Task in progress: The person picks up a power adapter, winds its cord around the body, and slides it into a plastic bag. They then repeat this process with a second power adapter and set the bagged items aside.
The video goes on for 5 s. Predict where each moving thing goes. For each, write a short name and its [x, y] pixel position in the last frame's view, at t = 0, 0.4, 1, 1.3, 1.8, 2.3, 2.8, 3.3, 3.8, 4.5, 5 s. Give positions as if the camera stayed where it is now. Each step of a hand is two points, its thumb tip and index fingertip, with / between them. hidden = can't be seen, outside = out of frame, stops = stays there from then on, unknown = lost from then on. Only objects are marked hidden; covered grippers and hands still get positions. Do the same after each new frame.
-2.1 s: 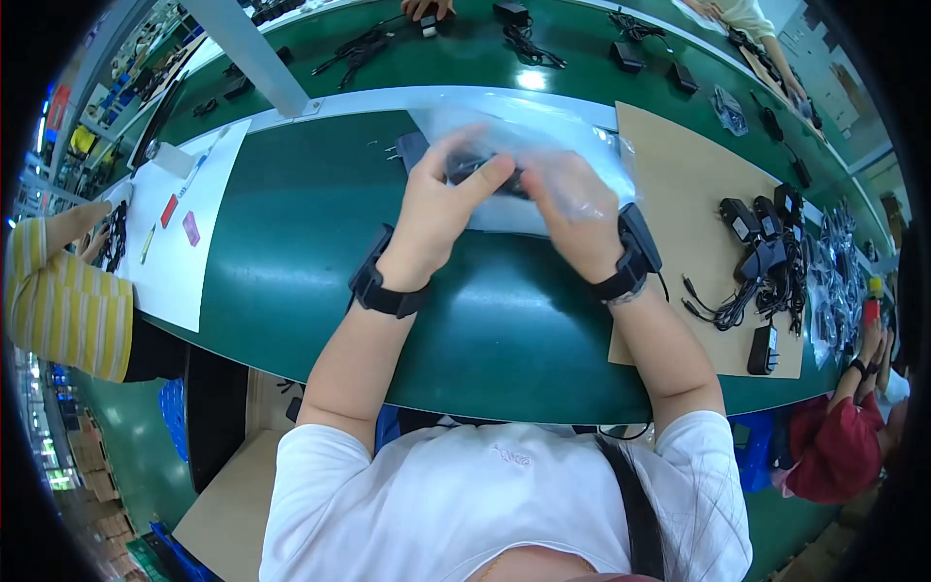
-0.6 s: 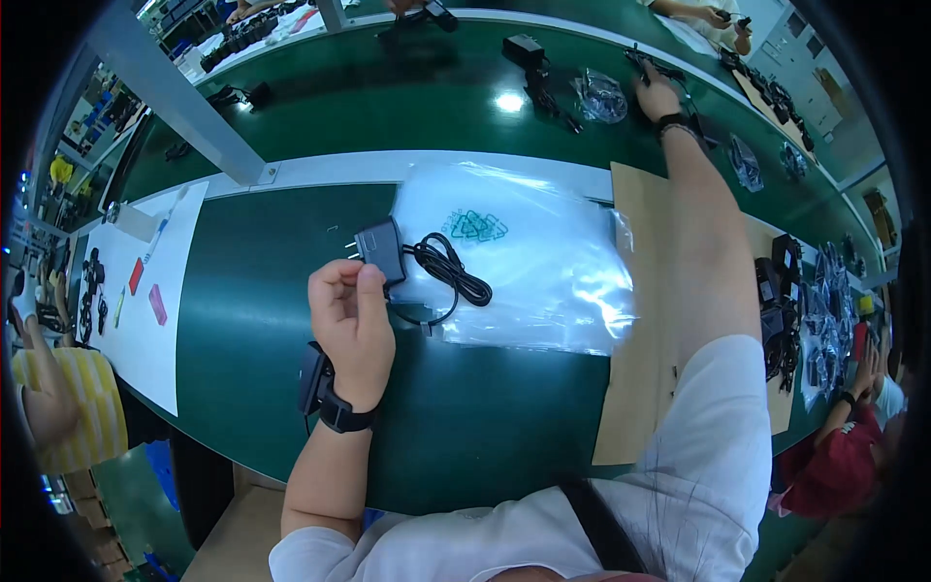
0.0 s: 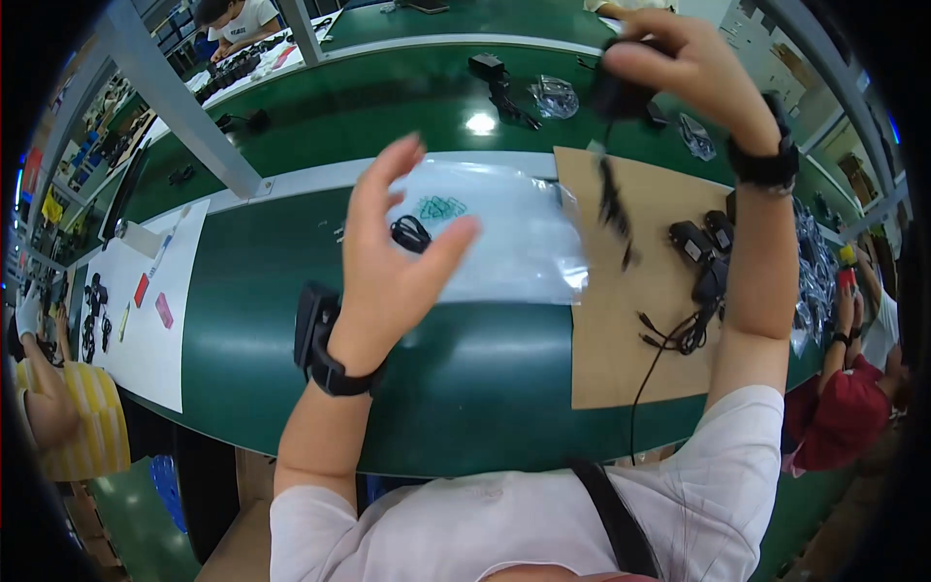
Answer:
black power adapter with cord: [626, 80] [345, 141] [412, 286] [399, 291] [374, 299] [390, 310] [438, 305] [577, 245] [614, 215] [601, 217] [594, 212]
clear plastic bag: hidden hidden hidden hidden hidden hidden hidden hidden [502, 232] [502, 232] [508, 267]
left hand: [465, 221]/[411, 143] [461, 110]/[412, 53] [447, 253]/[413, 217] [436, 263]/[403, 231] [440, 279]/[405, 249] [436, 285]/[402, 265] [441, 268]/[414, 252] [509, 175]/[525, 155] [467, 228]/[459, 233] [503, 246]/[461, 243] [521, 275]/[488, 270]
right hand: [649, 40]/[658, 33] [502, 299]/[452, 151] [478, 228]/[446, 207] [453, 266]/[436, 231] [443, 294]/[412, 248] [466, 239]/[442, 227] [455, 261]/[426, 250] [549, 234]/[545, 212] [605, 206]/[594, 214] [612, 202]/[578, 212] [610, 199]/[575, 203]

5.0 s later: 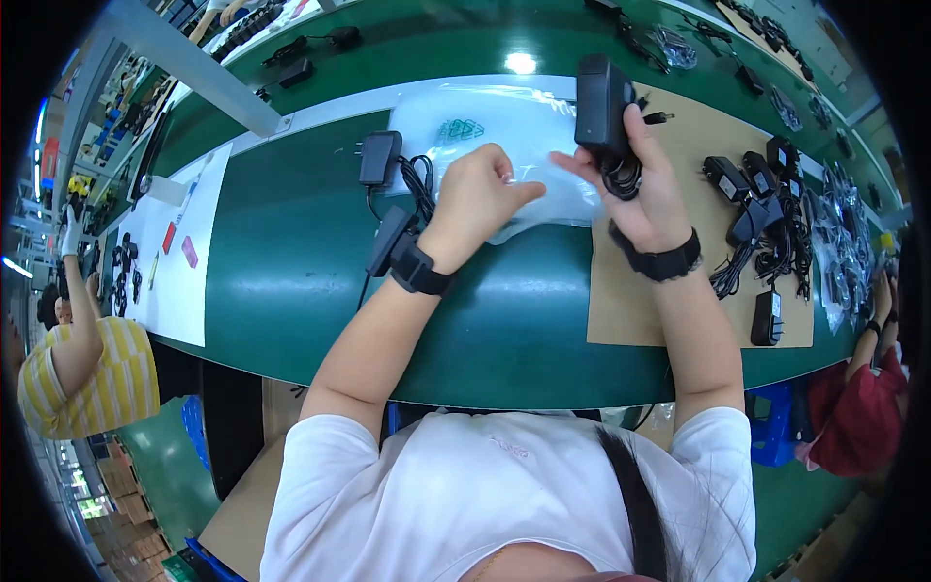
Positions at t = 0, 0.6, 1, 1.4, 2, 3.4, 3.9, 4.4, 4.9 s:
black power adapter with cord: [605, 113] [538, 175] [559, 142] [532, 144] [515, 140] [446, 142] [417, 182] [393, 177] [429, 192]
clear plastic bag: [524, 182] [534, 134] [540, 90] [489, 75] [489, 100] [480, 137] [447, 185] [434, 176] [455, 186]
left hand: [536, 190]/[502, 184] [517, 127]/[514, 138] [541, 151]/[531, 149] [489, 122]/[499, 126] [517, 136]/[511, 136] [425, 101]/[420, 64] [426, 172]/[430, 147] [408, 172]/[410, 144] [446, 191]/[441, 158]
right hand: [628, 109]/[591, 112] [544, 194]/[549, 154] [574, 123]/[550, 138] [561, 140]/[539, 137] [526, 154]/[519, 106] [477, 154]/[470, 106] [462, 188]/[447, 143] [473, 153]/[458, 126] [476, 162]/[469, 145]

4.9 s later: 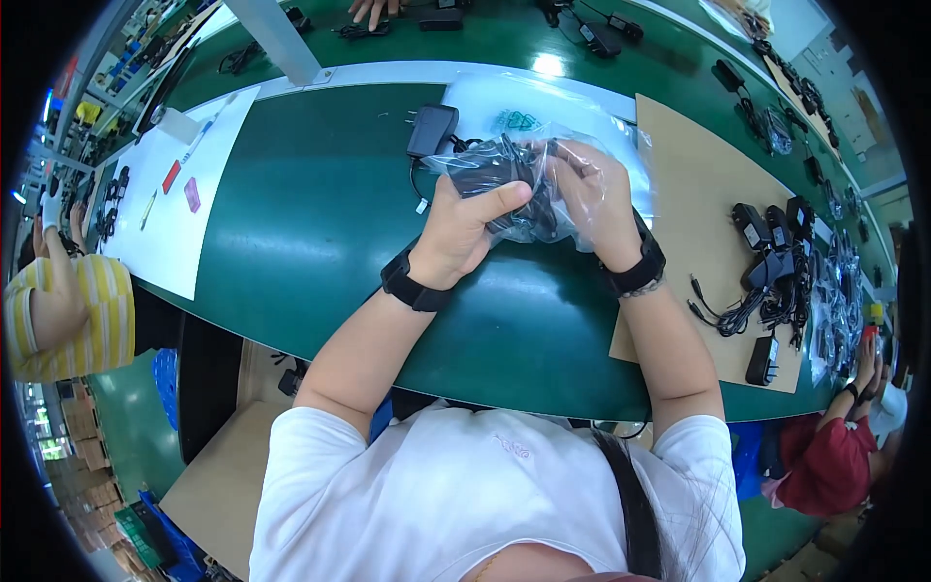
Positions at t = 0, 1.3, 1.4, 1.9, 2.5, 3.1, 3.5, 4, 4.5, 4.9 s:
black power adapter with cord: [498, 182] [441, 144] [459, 155] [513, 175] [510, 203] [522, 208] [521, 235] [547, 215] [527, 217] [505, 197]
clear plastic bag: [521, 182] [467, 126] [480, 143] [539, 157] [514, 180] [524, 188] [527, 204] [543, 192] [521, 192] [505, 179]
left hand: [526, 186]/[522, 151] [458, 143]/[452, 114] [483, 156]/[469, 116] [533, 175]/[487, 117] [496, 142]/[500, 150] [521, 193]/[502, 188] [504, 163]/[498, 181] [533, 183]/[531, 185] [495, 195]/[489, 195] [476, 163]/[468, 166]
right hand: [547, 163]/[542, 144] [576, 165]/[537, 123] [553, 156]/[509, 133] [567, 149]/[553, 155] [553, 154]/[525, 165] [546, 155]/[547, 165] [550, 161]/[531, 187] [579, 178]/[570, 174] [555, 161]/[526, 173] [539, 165]/[512, 168]

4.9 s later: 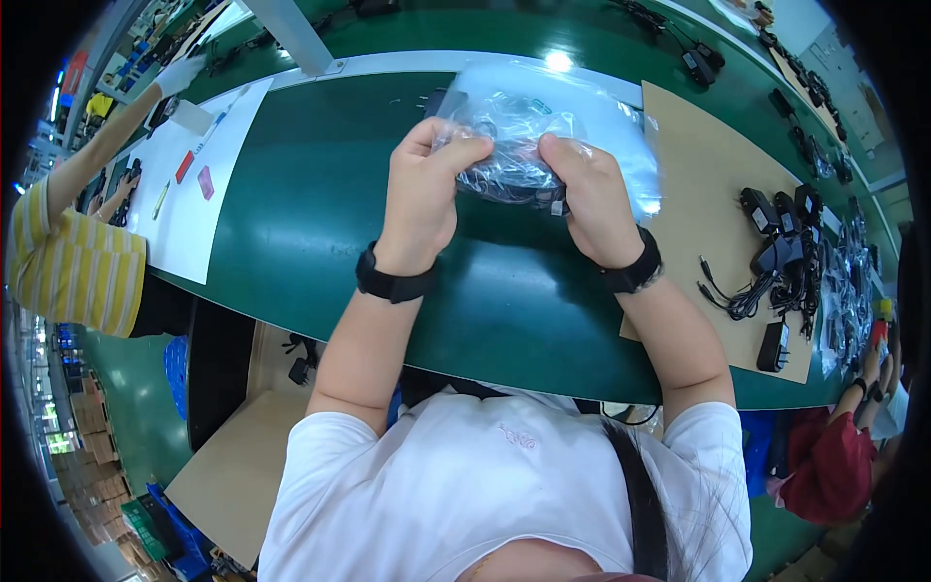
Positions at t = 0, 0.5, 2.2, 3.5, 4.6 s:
black power adapter with cord: [512, 170] [510, 186] hidden [725, 86] [725, 86]
clear plastic bag: [512, 153] [512, 176] hidden [725, 86] [725, 86]
black power adapter with cord: [695, 67] [695, 67] [588, 54] [488, 161] [482, 181]
left hand: [483, 137]/[476, 140] [465, 136]/[460, 141] [588, 5]/[630, 28] [517, 171]/[472, 133] [535, 206]/[483, 153]
right hand: [545, 140]/[519, 145] [514, 155]/[486, 133] [657, 97]/outside [529, 198]/[516, 136] [534, 167]/[515, 156]

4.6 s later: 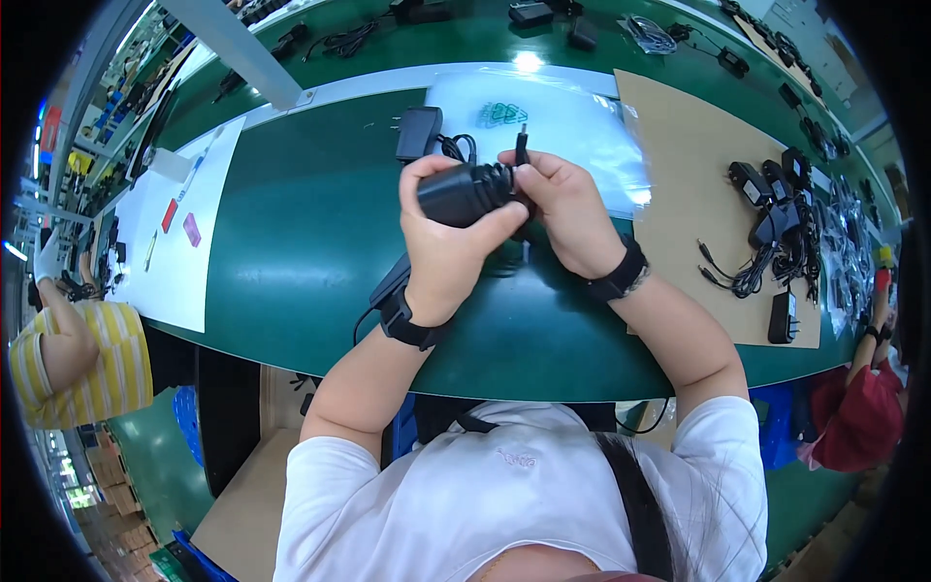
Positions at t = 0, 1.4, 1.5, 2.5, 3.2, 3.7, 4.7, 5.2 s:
black power adapter with cord: [465, 194] [760, 78] [751, 74] [542, 183] [555, 137] [540, 124] [467, 163] [436, 169]
clear plastic bag: [545, 138] [564, 141] [568, 140] [506, 111] [524, 79] [534, 114] [498, 181] [475, 165]
left hand: [522, 214]/[462, 166] [568, 125]/[550, 131] [555, 116]/[540, 127] [526, 149]/[508, 157] [559, 179]/[529, 181] [569, 190]/[544, 196] [476, 153]/[488, 149] [448, 155]/[454, 137]
right hand: [517, 173]/[495, 164] [760, 91]/[771, 62] [750, 85]/[762, 58] [541, 206]/[549, 151] [566, 145]/[544, 138] [550, 122]/[537, 123] [483, 175]/[481, 146] [533, 136]/[520, 101]

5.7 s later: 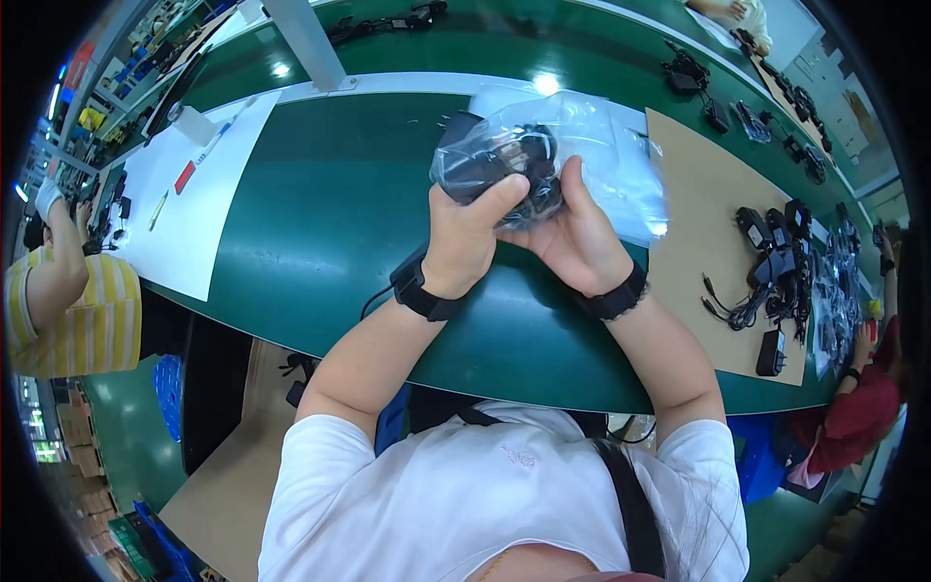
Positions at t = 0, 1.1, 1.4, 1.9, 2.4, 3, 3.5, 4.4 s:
black power adapter with cord: [498, 172] [541, 191] [533, 195] [540, 203] [519, 212] [504, 218] [521, 182] [550, 12]
clear plastic bag: [521, 157] [564, 162] [548, 178] [541, 189] [519, 199] [512, 213] [521, 178] [550, 12]
left hand: [516, 175]/[507, 143] [532, 189]/[528, 168] [518, 186]/[517, 159] [529, 192]/[531, 181] [486, 146]/[498, 162] [496, 158]/[496, 175] [467, 140]/[469, 159] [449, 160]/[437, 156]
right hand: [569, 160]/[513, 151] [576, 160]/[561, 154] [560, 170]/[543, 163] [553, 184]/[552, 177] [561, 166]/[532, 178] [541, 199]/[522, 191] [550, 151]/[529, 145] [503, 33]/outside

